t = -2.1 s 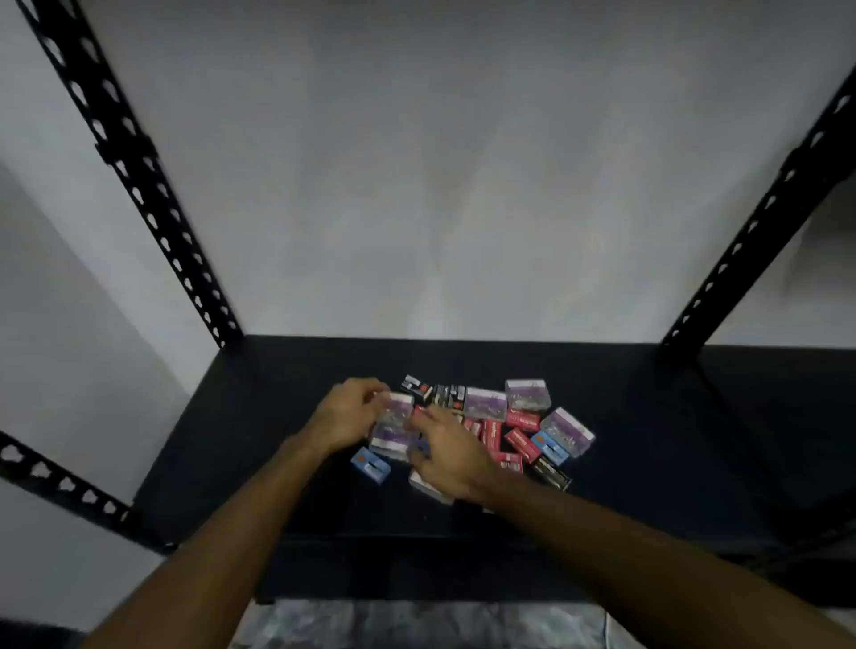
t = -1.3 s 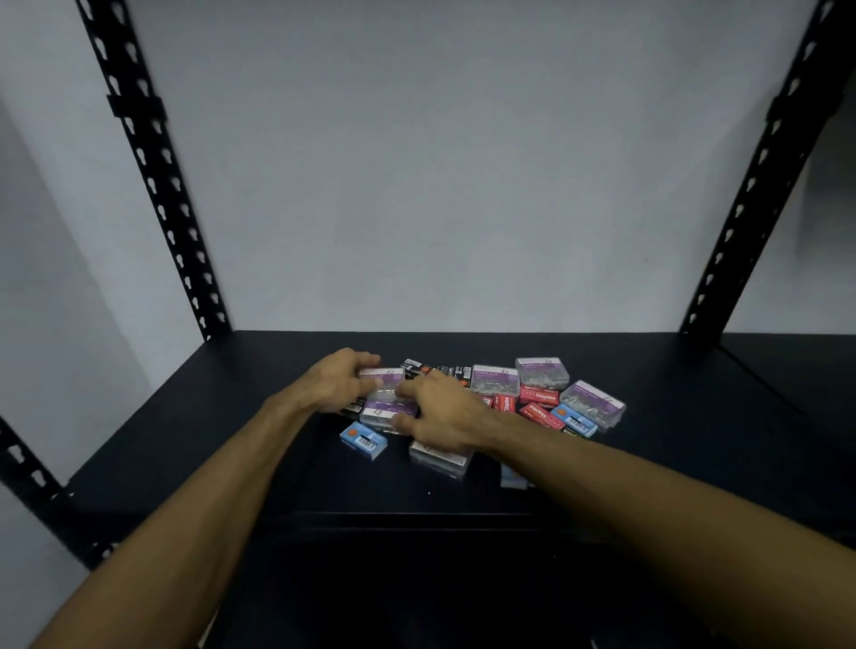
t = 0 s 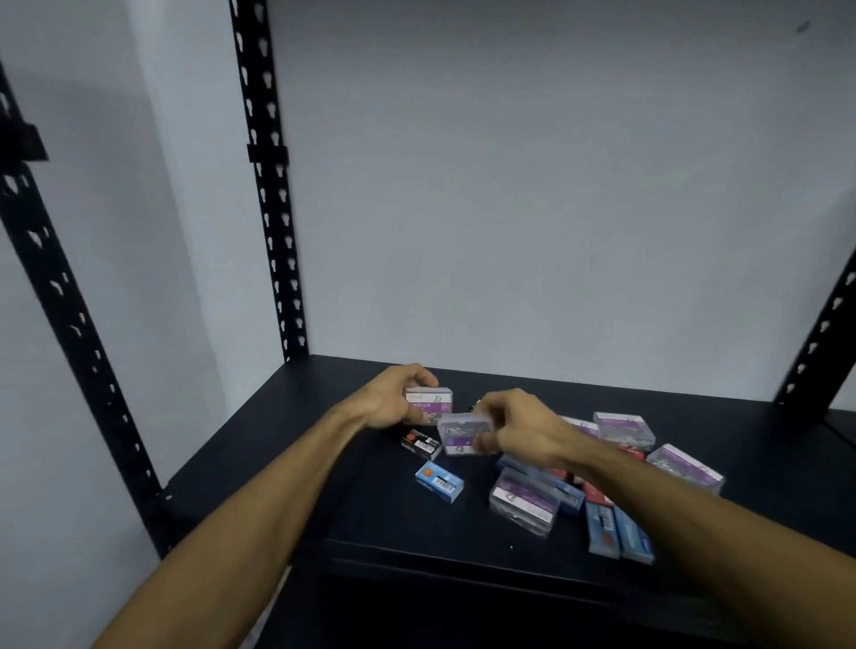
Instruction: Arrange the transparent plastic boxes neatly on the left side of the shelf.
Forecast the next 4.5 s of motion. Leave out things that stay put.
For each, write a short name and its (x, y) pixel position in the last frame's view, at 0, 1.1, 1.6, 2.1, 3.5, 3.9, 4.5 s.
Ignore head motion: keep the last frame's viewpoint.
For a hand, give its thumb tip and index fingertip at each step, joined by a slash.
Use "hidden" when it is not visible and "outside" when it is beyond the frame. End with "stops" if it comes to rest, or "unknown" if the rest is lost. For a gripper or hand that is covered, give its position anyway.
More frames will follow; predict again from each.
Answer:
clear plastic box with purple label: (428, 403) (345, 397) (334, 396) (329, 392) (344, 392) stops
clear plastic box with purple label: (465, 434) (408, 392) (396, 397) (381, 388) (397, 388) stops
left hand: (420, 420)/(432, 389) (345, 413)/(353, 386) (334, 409)/(342, 375) (325, 406)/(337, 370) (545, 396)/(547, 375) (575, 430)/(571, 403) (578, 426)/(577, 410)
right hand: (474, 443)/(475, 428) (408, 409)/(410, 394) (403, 407)/(400, 390) (391, 395)/(388, 364) (627, 400)/(621, 396) (629, 430)/(626, 405) (637, 442)/(641, 417)

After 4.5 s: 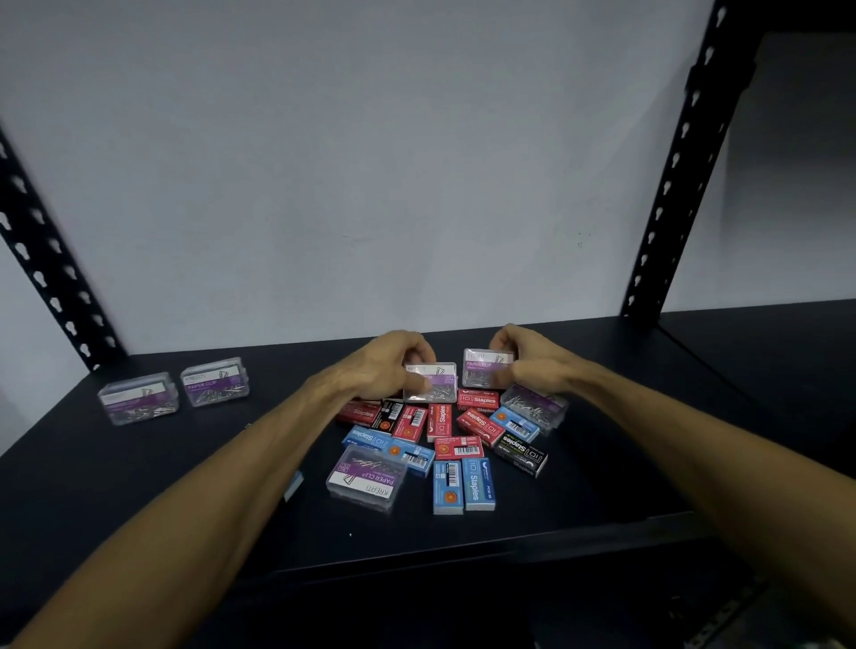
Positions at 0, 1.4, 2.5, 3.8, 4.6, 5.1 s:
clear plastic box with purple label: (431, 381) (188, 406) (127, 446) (86, 445) stops
clear plastic box with purple label: (487, 369) (295, 378) (239, 421) (208, 411) stops
clear plastic box with purple label: (366, 478) (366, 478) (366, 478) (377, 478) (395, 442) (390, 444)
clear plastic box with purple label: (535, 405) (535, 405) (535, 405) (521, 402) (513, 386) (518, 388)
left hand: (431, 380)/(431, 363) (186, 412)/(203, 375) (143, 445)/(147, 394) (381, 489)/(392, 449) (397, 455)/(400, 415) (386, 461)/(393, 429)
right hand: (492, 383)/(495, 357) (300, 390)/(289, 365) (235, 432)/(231, 387) (521, 394)/(533, 387) (512, 401)/(517, 363) (528, 406)/(524, 363)

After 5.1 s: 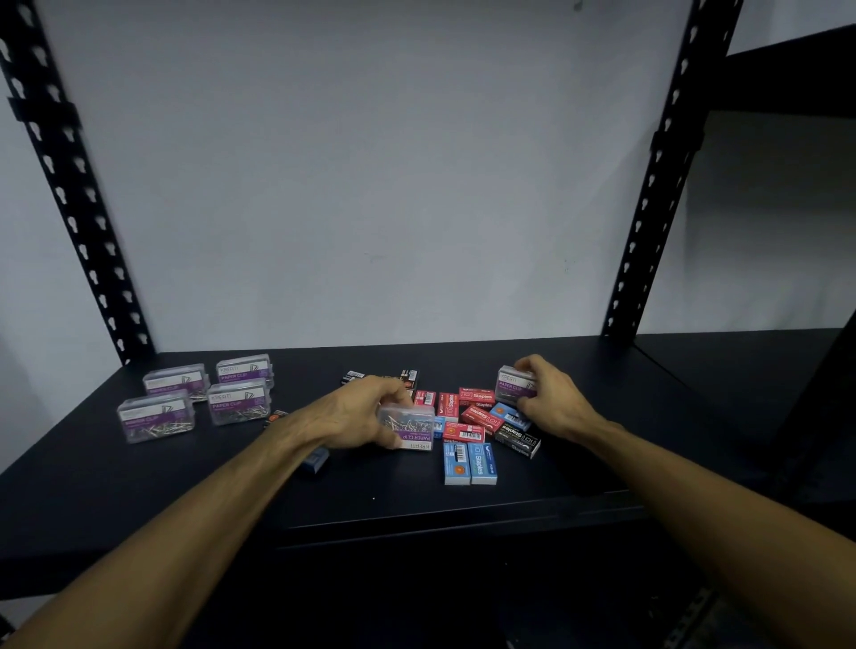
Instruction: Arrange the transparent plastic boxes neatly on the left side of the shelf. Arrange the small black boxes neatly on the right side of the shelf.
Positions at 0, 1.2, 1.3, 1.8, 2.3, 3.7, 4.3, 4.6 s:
clear plastic box with purple label: (407, 427) (255, 398) (230, 408) (166, 442) (143, 443) (127, 451) (118, 449) (118, 449)
clear plastic box with purple label: (515, 385) (328, 375) (305, 381) (233, 415) (226, 439) (212, 436) (226, 441) (226, 441)
left hand: (403, 441)/(409, 415) (246, 414)/(239, 377) (220, 418)/(216, 384) (169, 445)/(183, 408) (136, 452)/(154, 413) (125, 453)/(145, 413) (220, 382)/(232, 359) (293, 411)/(310, 387)
right hand: (523, 404)/(519, 367) (350, 387)/(339, 357) (329, 391)/(318, 360) (260, 420)/(248, 386) (244, 449)/(229, 414) (217, 442)/(216, 398) (340, 362)/(328, 360) (364, 368)/(359, 367)

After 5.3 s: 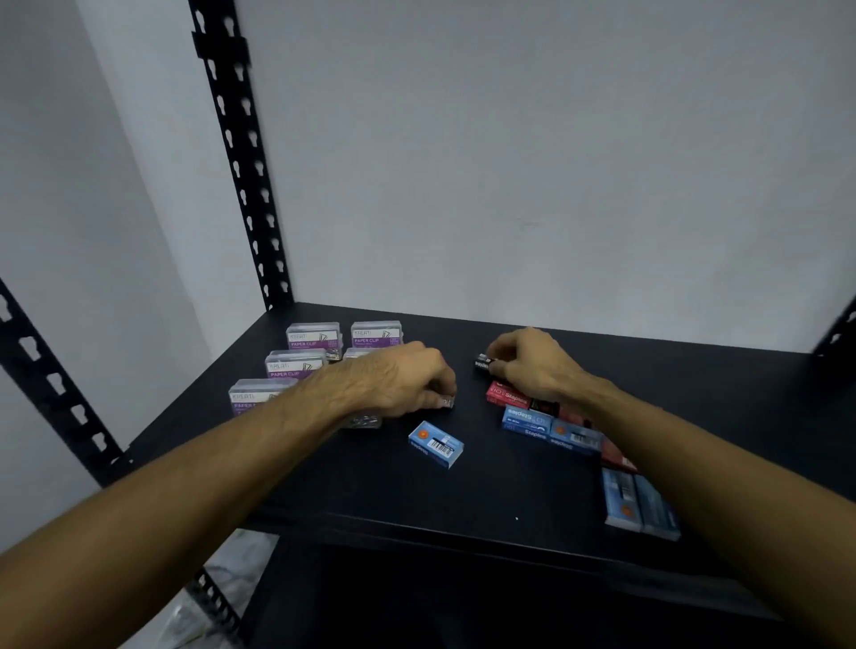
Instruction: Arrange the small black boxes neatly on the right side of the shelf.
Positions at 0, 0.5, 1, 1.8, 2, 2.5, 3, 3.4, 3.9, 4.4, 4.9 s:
small black staples box: (444, 399) (446, 390) (449, 389) (657, 362) (709, 377) (737, 409) (740, 402) (751, 399) (766, 399) (754, 398) (754, 398)
small black staples box: (487, 364) (496, 359) (498, 359) (757, 380) (828, 400) (851, 417) (842, 399) (812, 406) (812, 404) (817, 404) (822, 404)
left hand: (443, 398)/(450, 394) (435, 375)/(457, 364) (444, 386)/(461, 371) (653, 361)/(667, 350) (705, 375)/(718, 365) (732, 406)/(746, 394) (732, 401)/(737, 392) (748, 398)/(749, 388) (766, 400)/(759, 368) (640, 362)/(627, 314) (523, 378)/(536, 357)
right hand: (491, 362)/(487, 358) (515, 338)/(497, 333) (501, 360)/(493, 350) (752, 385)/(735, 375) (821, 404)/(800, 394) (838, 422)/(822, 405) (844, 414)/(829, 407) (829, 404)/(792, 398) (826, 410)/(802, 388) (767, 361)/(754, 341) (576, 384)/(544, 360)

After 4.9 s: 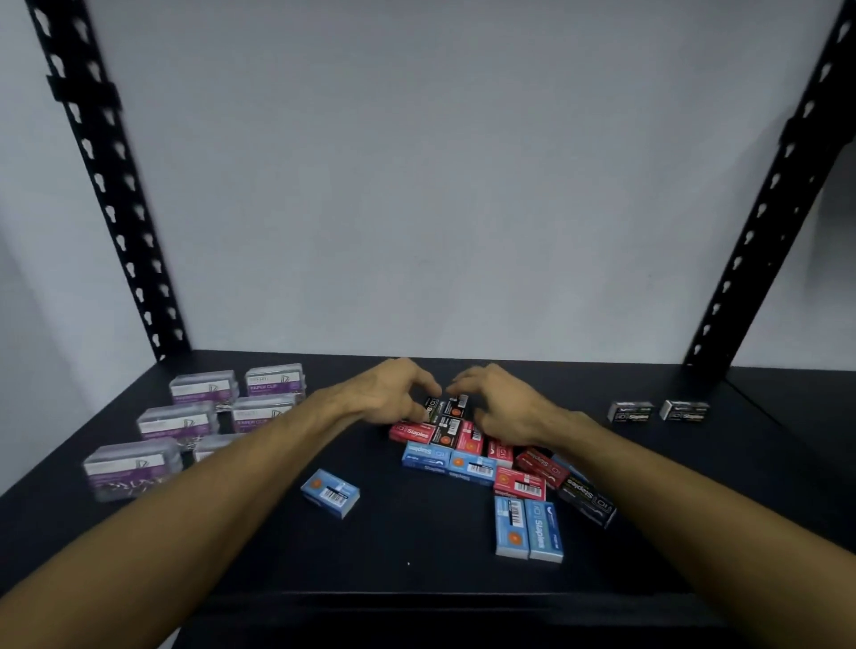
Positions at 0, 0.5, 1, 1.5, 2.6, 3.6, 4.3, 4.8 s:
small black staples box: (435, 407) (425, 411) (420, 414) (415, 419) (416, 404) (629, 426) (662, 434) (661, 437)
small black staples box: (456, 404) (457, 404) (470, 410) (474, 397) (481, 396) (692, 437) (700, 433) (709, 435)
left hand: (425, 412)/(439, 389) (429, 412)/(443, 391) (417, 412)/(435, 394) (421, 408)/(409, 405) (413, 412)/(417, 394) (613, 434)/(621, 421) (640, 436)/(651, 424) (610, 414)/(599, 397)
right hand: (476, 413)/(446, 392) (481, 413)/(451, 389) (474, 416)/(479, 403) (477, 383)/(478, 400) (486, 403)/(476, 393) (708, 444)/(701, 442) (710, 440)/(694, 427) (706, 421)/(708, 383)

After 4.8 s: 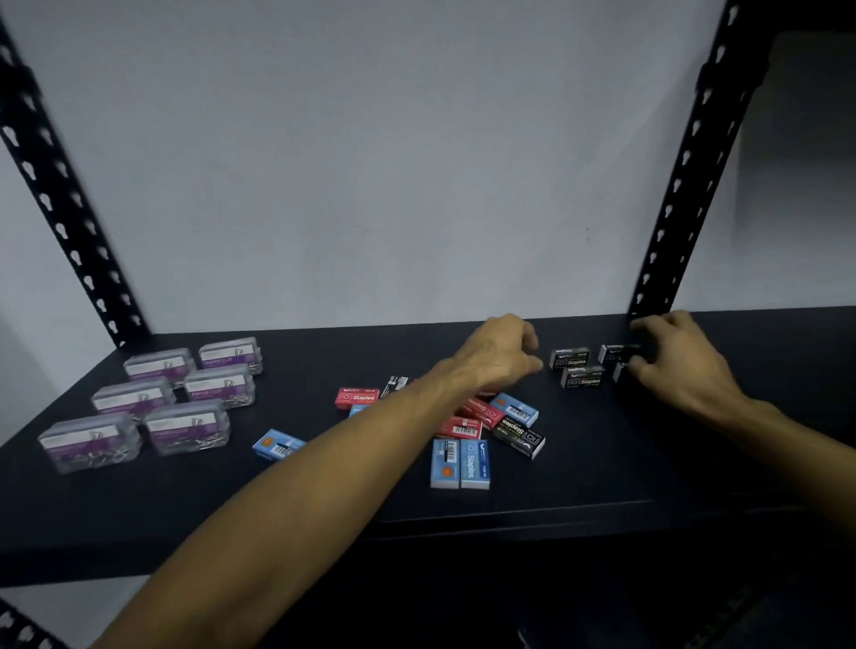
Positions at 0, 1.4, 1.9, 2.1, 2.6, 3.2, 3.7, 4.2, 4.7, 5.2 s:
small black staples box: (395, 387) (405, 385) (403, 381) (401, 381) (406, 357) (546, 386) (585, 407) stops
small black staples box: (519, 436) (512, 430) (518, 425) (516, 426) (525, 411) (634, 413) (655, 417) (652, 414) (651, 413) (655, 405)
left hand: (540, 359)/(534, 345) (411, 388)/(401, 375) (401, 388)/(406, 360) (402, 390)/(403, 373) (407, 365)/(408, 355) (544, 396)/(548, 389) (576, 408)/(580, 391) (589, 419)/(588, 401) (589, 418)/(578, 397) (590, 424)/(585, 397)
right hand: (630, 359)/(634, 324) (504, 442)/(529, 426) (523, 451)/(522, 423) (524, 446)/(523, 426) (534, 419)/(531, 415) (646, 425)/(643, 420) (667, 426)/(667, 424) (661, 422)/(661, 421) (663, 424)/(660, 419) (669, 411)/(665, 408)

